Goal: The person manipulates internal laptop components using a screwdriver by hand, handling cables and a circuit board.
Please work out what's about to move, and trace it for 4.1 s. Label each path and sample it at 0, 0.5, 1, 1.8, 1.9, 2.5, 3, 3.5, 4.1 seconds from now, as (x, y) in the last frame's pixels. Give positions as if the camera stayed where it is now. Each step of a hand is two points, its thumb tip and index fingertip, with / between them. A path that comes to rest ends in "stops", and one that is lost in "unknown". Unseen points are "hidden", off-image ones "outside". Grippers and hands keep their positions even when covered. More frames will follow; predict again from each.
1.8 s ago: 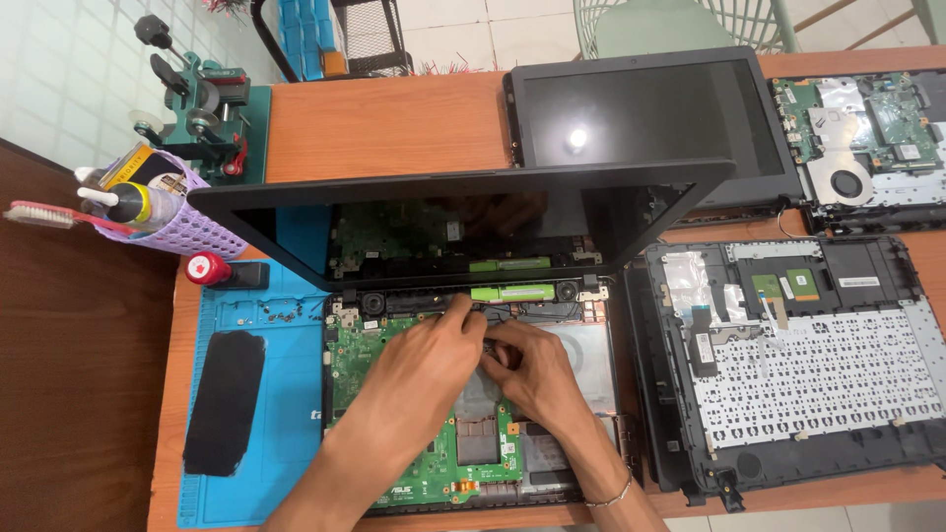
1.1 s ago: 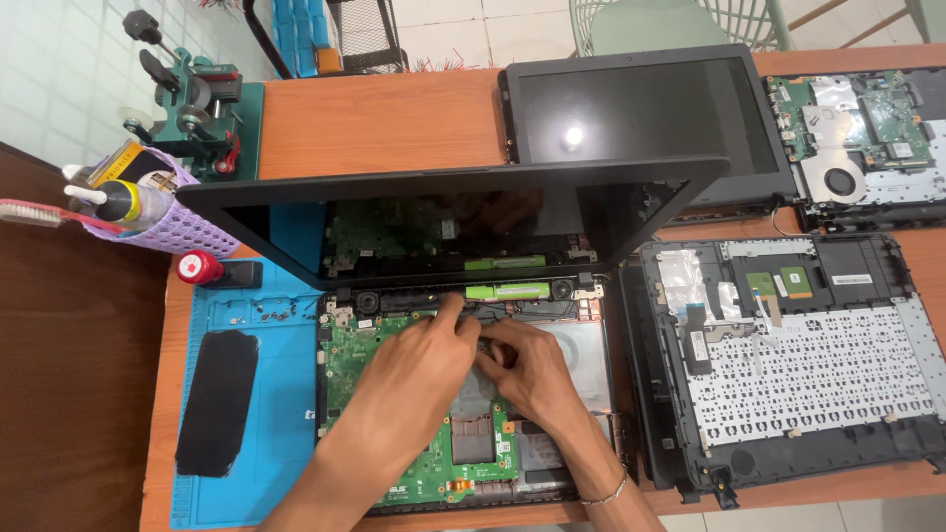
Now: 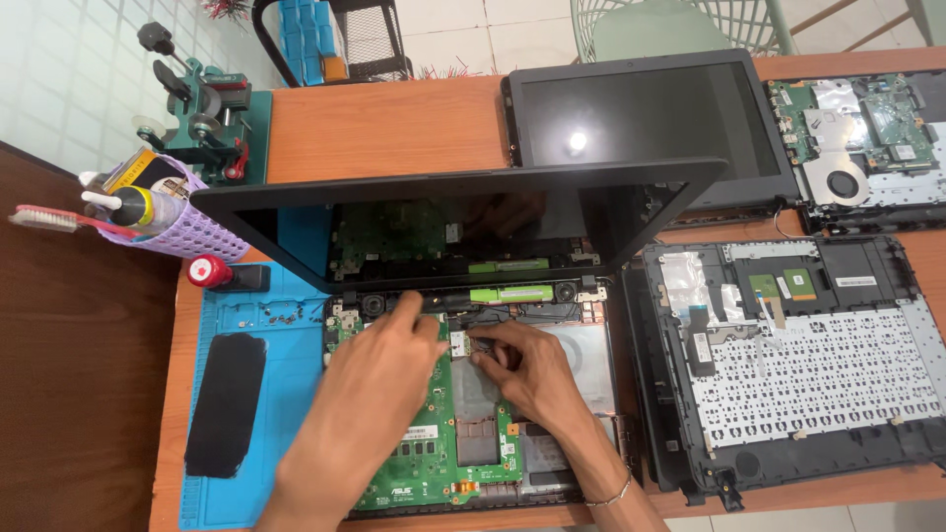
left hand: (438, 351)/(415, 344) (439, 356)/(423, 342) (435, 352)/(432, 338) (428, 358)/(436, 344) (427, 359)/(436, 346) (438, 373)/(458, 339) (444, 374)/(461, 341) (435, 369)/(454, 334) (450, 372)/(461, 348)
right hand: (475, 362)/(472, 336) (475, 361)/(470, 335) (475, 360)/(472, 339) (475, 359)/(472, 336) (476, 358)/(473, 336) (479, 360)/(479, 347) (483, 363)/(482, 345) (483, 360)/(482, 343) (487, 363)/(488, 351)

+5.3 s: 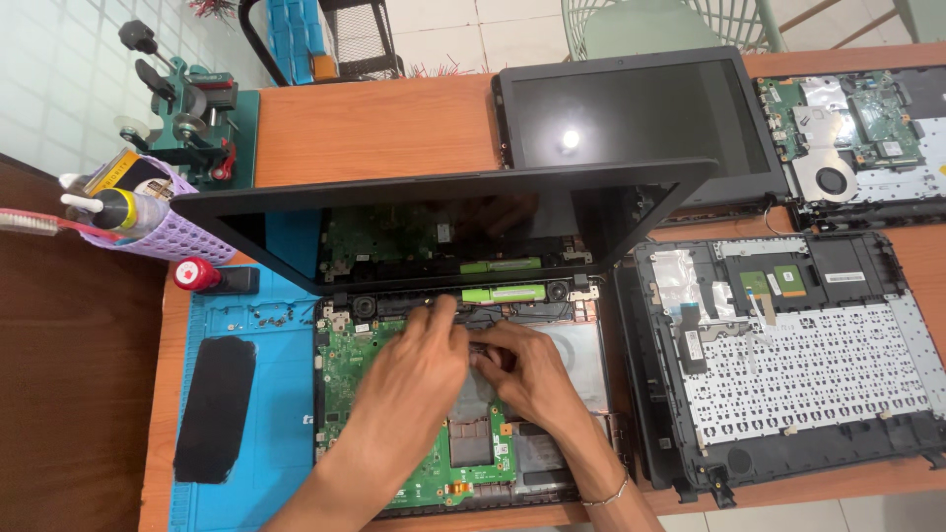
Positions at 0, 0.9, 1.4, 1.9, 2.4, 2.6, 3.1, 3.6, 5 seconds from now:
small lime-green screwdriver: hidden (384, 373) (386, 384) (387, 386) (391, 387) (392, 387) (386, 385) (388, 386) (327, 400)
left hand: (421, 377)/(440, 343) (389, 376)/(371, 375) (385, 386)/(373, 387) (385, 389)/(374, 388) (394, 389)/(382, 388) (395, 389)/(383, 387) (384, 389)/(373, 388) (383, 389)/(375, 389) (322, 406)/(315, 403)
right hand: (477, 364)/(471, 340) (473, 362)/(468, 341) (473, 360)/(481, 347) (480, 359)/(479, 348) (494, 365)/(495, 350) (489, 363)/(490, 352) (471, 357)/(479, 347) (467, 352)/(476, 347) (464, 357)/(465, 336)

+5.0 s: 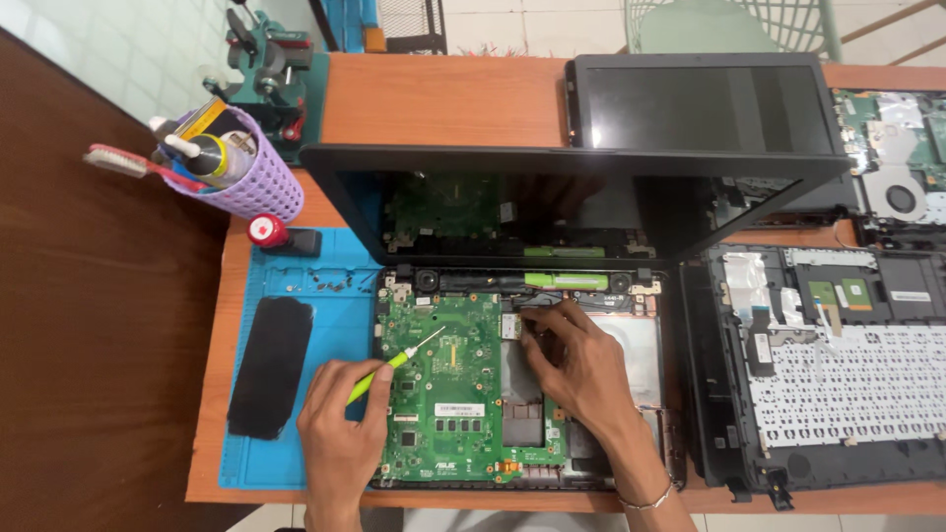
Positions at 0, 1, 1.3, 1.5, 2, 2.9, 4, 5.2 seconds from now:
small lime-green screwdriver: (389, 365) (367, 374) (364, 387) (361, 396) (367, 396) (455, 376) (457, 371) (476, 315)
left hand: (385, 371)/(377, 367) (364, 378)/(357, 379) (360, 390)/(351, 395) (355, 400)/(345, 405) (363, 399)/(353, 404) (454, 380)/(443, 377) (457, 378)/(447, 370) (486, 317)/(468, 310)
right hand: (526, 337)/(528, 317) (519, 347)/(525, 320) (519, 349)/(523, 321) (520, 350)/(524, 319) (520, 352)/(525, 312) (515, 362)/(513, 349) (519, 366)/(519, 356) (529, 352)/(532, 342)

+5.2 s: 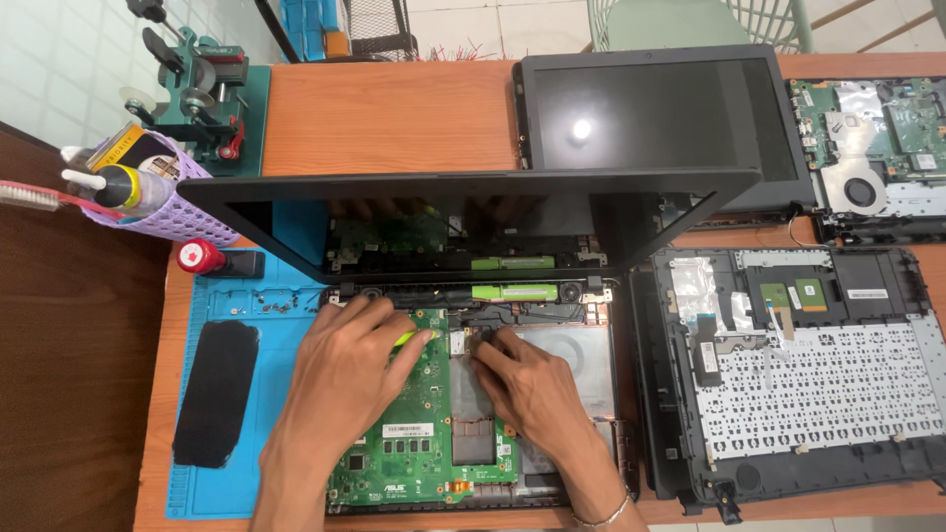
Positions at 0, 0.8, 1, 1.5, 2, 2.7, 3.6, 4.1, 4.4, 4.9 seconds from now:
left hand: (423, 339)/(405, 332) (444, 337)/(428, 330) (452, 334)/(433, 334) (456, 333)/(445, 335) (444, 338)/(453, 325) (447, 330)/(446, 328) (455, 330)/(447, 328) (458, 330)/(449, 329) (453, 330)/(448, 330) (450, 335)/(436, 337)

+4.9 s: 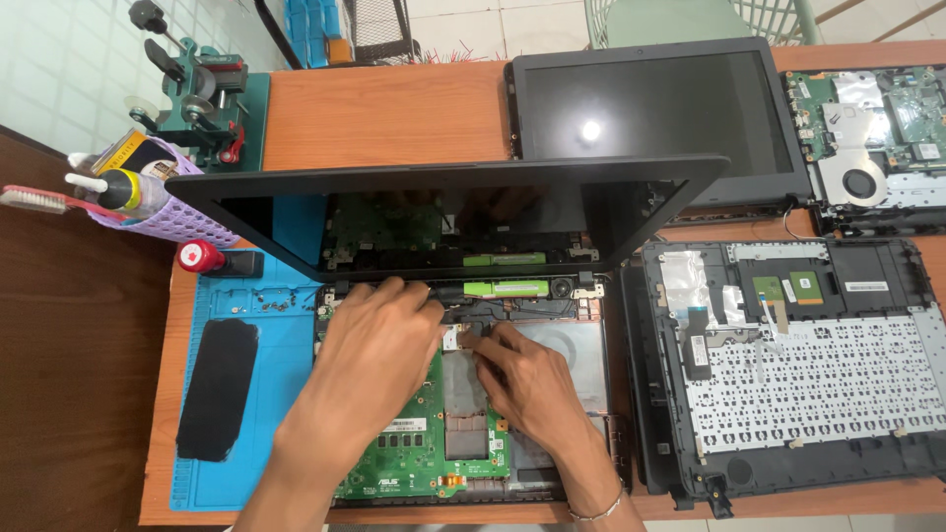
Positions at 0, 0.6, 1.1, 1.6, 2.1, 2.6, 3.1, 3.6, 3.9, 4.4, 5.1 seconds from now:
left hand: (434, 331)/(421, 334) (444, 348)/(435, 345) (442, 348)/(438, 343) (416, 357)/(430, 337) (421, 366)/(439, 336) (425, 380)/(442, 348) (436, 370)/(442, 349) (430, 379)/(452, 343) (425, 372)/(434, 346) (435, 365)/(450, 343) (440, 363)/(452, 338)

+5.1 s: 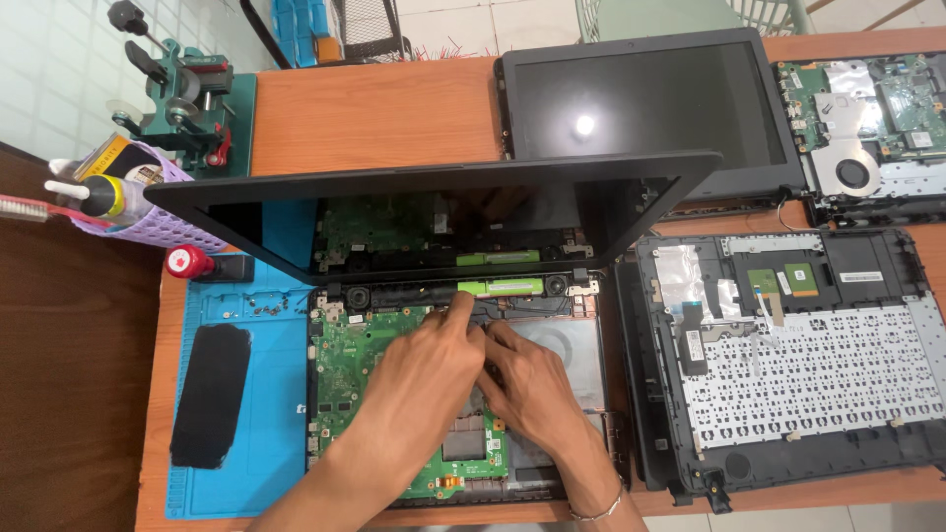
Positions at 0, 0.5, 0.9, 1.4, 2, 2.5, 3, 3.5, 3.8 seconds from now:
left hand: (435, 365)/(446, 340) (416, 370)/(432, 342) (414, 375)/(433, 348) (421, 374)/(441, 346) (424, 379)/(448, 344) (413, 384)/(446, 338) (417, 380)/(426, 355) (431, 377)/(443, 358) (422, 375)/(431, 351)

